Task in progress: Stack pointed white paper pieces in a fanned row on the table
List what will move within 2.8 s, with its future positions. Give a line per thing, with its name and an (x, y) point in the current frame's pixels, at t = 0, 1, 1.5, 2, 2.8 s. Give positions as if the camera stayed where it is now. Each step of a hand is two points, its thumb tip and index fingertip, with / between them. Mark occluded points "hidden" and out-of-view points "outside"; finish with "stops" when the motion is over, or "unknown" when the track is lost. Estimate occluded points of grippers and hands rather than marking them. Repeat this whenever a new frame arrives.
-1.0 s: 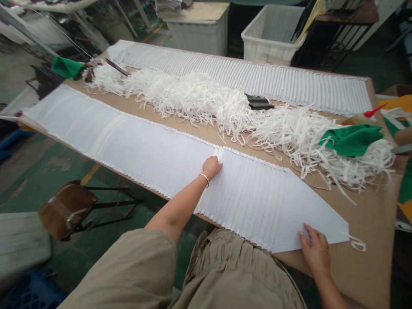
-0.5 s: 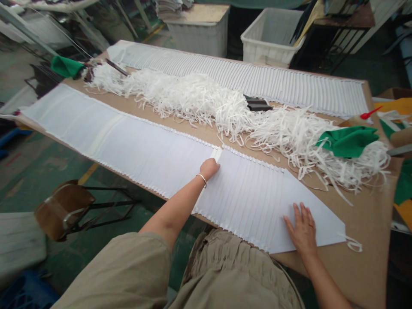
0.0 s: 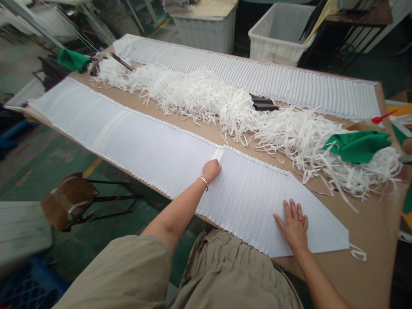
left hand: (218, 166)/(218, 167) (199, 178)/(202, 178) (230, 198)/(231, 189) (235, 191)/(235, 182) (240, 199)/(239, 186)

